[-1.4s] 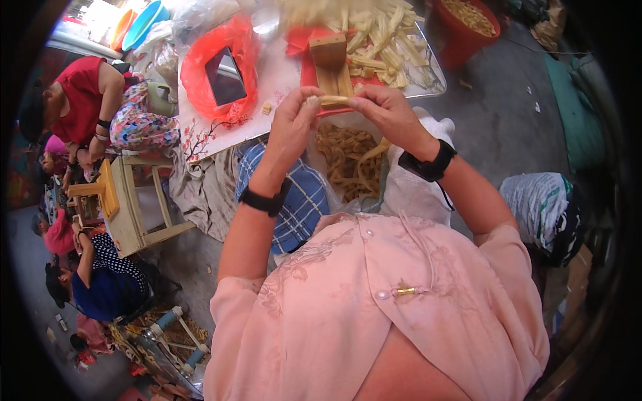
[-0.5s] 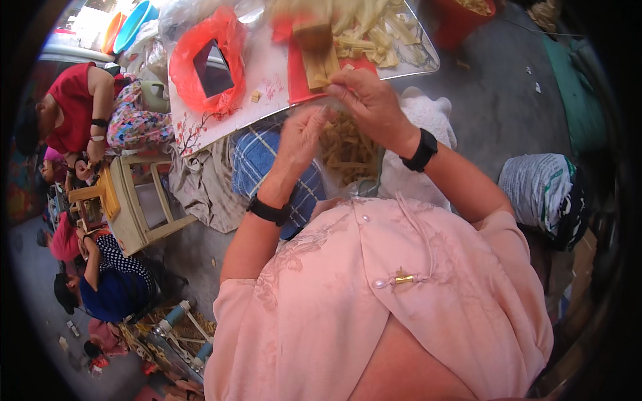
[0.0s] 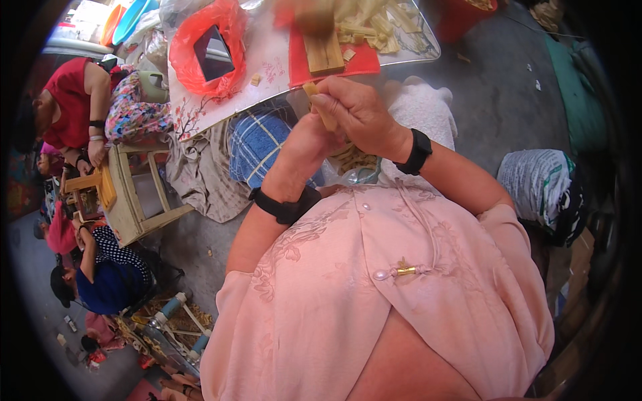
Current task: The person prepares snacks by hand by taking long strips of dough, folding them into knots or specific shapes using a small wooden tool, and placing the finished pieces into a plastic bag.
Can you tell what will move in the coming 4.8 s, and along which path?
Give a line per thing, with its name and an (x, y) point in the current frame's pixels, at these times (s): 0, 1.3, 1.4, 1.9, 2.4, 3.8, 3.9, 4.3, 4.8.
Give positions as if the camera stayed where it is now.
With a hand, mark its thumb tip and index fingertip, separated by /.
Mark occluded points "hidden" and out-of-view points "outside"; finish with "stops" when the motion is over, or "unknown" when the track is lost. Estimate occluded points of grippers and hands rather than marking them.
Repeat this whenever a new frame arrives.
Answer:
long pale yellow dough strip: (320, 104) (330, 79) (342, 86) (333, 111) (325, 68) (307, 121) (315, 111) (321, 101) (322, 100)
left hand: (327, 111)/(341, 113) (326, 89)/(330, 80) (318, 87)/(321, 80) (326, 120)/(334, 100) (313, 74)/(319, 67) (307, 98)/(321, 97) (322, 103)/(333, 105) (315, 106)/(318, 86) (325, 101)/(323, 93)
right hand: (318, 100)/(320, 103) (347, 73)/(340, 79) (366, 61)/(358, 73) (335, 106)/(339, 112) (341, 67)/(344, 77) (324, 128)/(317, 118) (322, 118)/(316, 112) (329, 87)/(323, 93) (336, 113)/(337, 102)

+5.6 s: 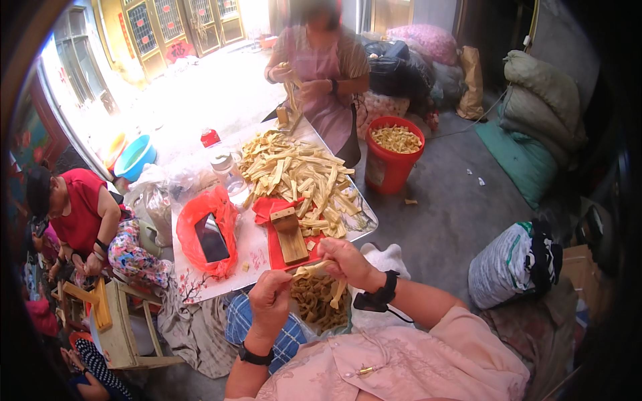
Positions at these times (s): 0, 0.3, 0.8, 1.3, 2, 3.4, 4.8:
long pale yellow dough strip: (311, 270) (304, 280) (297, 282) (296, 249) (312, 246) (290, 302) (293, 287)
left hand: (291, 283)/(289, 276) (303, 287)/(300, 268) (284, 282)/(288, 275) (286, 251)/(289, 250) (274, 251)/(280, 250) (294, 287)/(307, 287) (293, 293)/(293, 290)
right hand: (319, 250)/(320, 258) (305, 275)/(305, 278) (302, 284)/(307, 288) (306, 248)/(311, 252) (306, 249)/(312, 251) (295, 308)/(289, 300) (301, 294)/(303, 285)

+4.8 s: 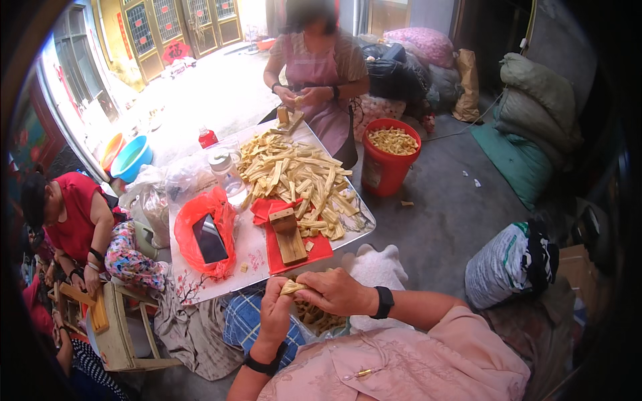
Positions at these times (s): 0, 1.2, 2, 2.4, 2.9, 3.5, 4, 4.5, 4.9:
long pale yellow dough strip: (293, 288) (299, 290) (292, 262) (291, 245) (287, 244) (303, 271) (285, 283) (294, 266) (292, 293)
left hand: (293, 293)/(293, 291) (304, 298)/(301, 285) (287, 266)/(290, 262) (282, 246)/(283, 245) (277, 253)/(281, 250) (285, 276)/(283, 270) (284, 264)/(293, 275) (296, 287)/(285, 276) (295, 291)/(289, 282)
right hand: (301, 294)/(303, 286) (302, 292)/(305, 294) (304, 263)/(309, 265) (301, 243)/(308, 248) (310, 246)/(314, 252) (291, 259)/(285, 257) (288, 289)/(288, 290) (300, 270)/(291, 265) (299, 301)/(299, 299)

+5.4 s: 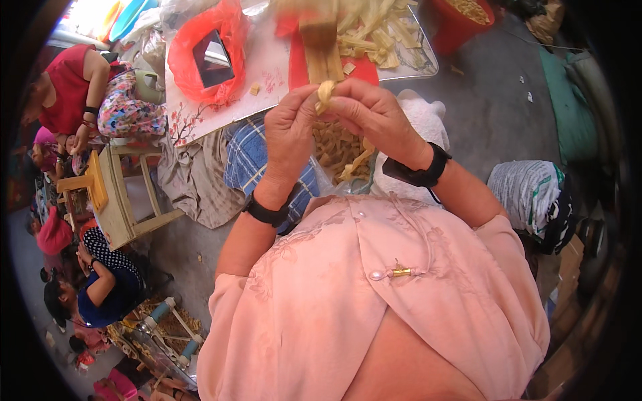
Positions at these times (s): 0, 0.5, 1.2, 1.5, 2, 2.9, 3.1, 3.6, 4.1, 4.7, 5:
long pale yellow dough strip: (325, 94) (342, 75) (319, 109) (327, 74) (325, 56) (320, 106) (326, 109) (318, 99) (330, 90) (338, 94) (328, 107)
left hand: (316, 97)/(323, 86) (312, 93)/(310, 79) (301, 105)/(305, 99) (315, 77)/(322, 73) (310, 60)/(311, 61) (330, 114)/(342, 113) (327, 120)/(334, 111) (313, 102)/(322, 95) (329, 102)/(337, 98) (328, 109)/(334, 86) (310, 107)/(316, 98)
right hand: (336, 105)/(331, 107) (366, 55)/(366, 69) (326, 115)/(332, 122) (342, 73)/(347, 83) (337, 52)/(340, 63) (322, 109)/(319, 111) (327, 103)/(330, 107) (331, 103)/(333, 99) (338, 90)/(335, 94) (339, 94)/(340, 100) (332, 112)/(337, 125)

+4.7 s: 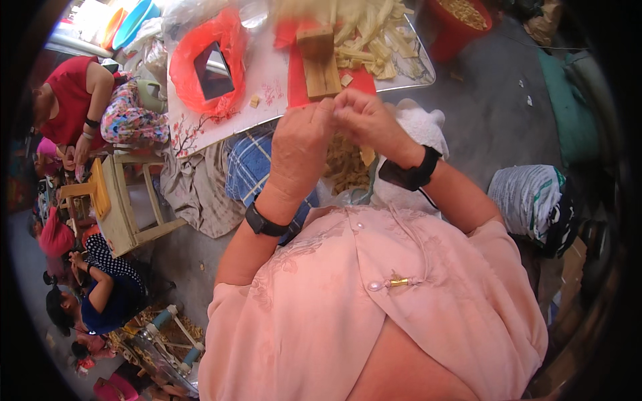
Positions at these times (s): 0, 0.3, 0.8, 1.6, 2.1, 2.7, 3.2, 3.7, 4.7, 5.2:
long pale yellow dough strip: (335, 108) (326, 121) (320, 78) (304, 143) (303, 116) (305, 124) (309, 127) (309, 141) (319, 138) (317, 107)
left hand: (326, 123)/(331, 100) (308, 121)/(314, 112) (311, 79)/(313, 76) (316, 128)/(335, 129) (308, 135)/(324, 131) (300, 129)/(297, 116) (303, 129)/(311, 120) (305, 136)/(308, 124) (322, 151)/(310, 128) (307, 110)/(304, 100)
right hand: (337, 108)/(338, 114) (330, 126)/(335, 139) (339, 77)/(344, 89) (320, 144)/(316, 134) (323, 132)/(313, 135) (311, 116)/(313, 120) (317, 137)/(314, 128) (324, 140)/(316, 149) (322, 127)/(319, 128) (331, 103)/(324, 106)

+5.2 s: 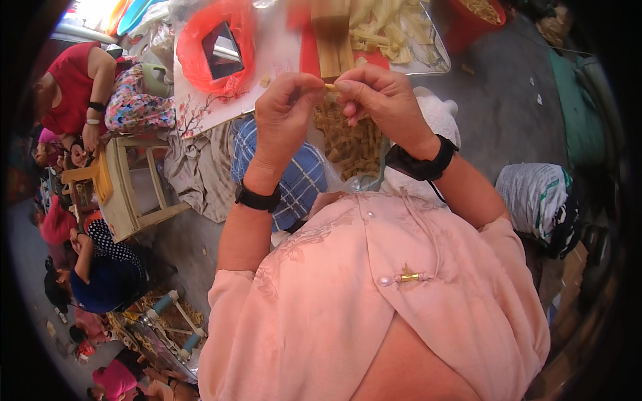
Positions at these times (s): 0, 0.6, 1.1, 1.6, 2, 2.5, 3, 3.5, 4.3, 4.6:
long pale yellow dough strip: (330, 87) (333, 56) (331, 62) (341, 92) hidden hidden hidden hidden hidden hidden
long pale yellow dough strip: hidden hidden hidden hidden hidden hidden hidden (337, 132) (418, 278) (373, 192)
left hand: (319, 90)/(316, 80) (323, 59)/(324, 54) (319, 60)/(316, 59) (330, 98)/(333, 91) (331, 177)/(325, 174) (327, 194)/(319, 193) (326, 191)/(322, 189) (334, 193)/(329, 190) (307, 126)/(323, 123) (268, 118)/(292, 113)
right hand: (345, 83)/(337, 86) (347, 50)/(342, 53) (345, 55)/(345, 56) (384, 36)/(379, 46) (350, 113)/(361, 121) (351, 145)/(351, 144) (357, 162)/(360, 158) (355, 139)/(357, 143) (486, 388)/(475, 393) (467, 196)/(446, 181)

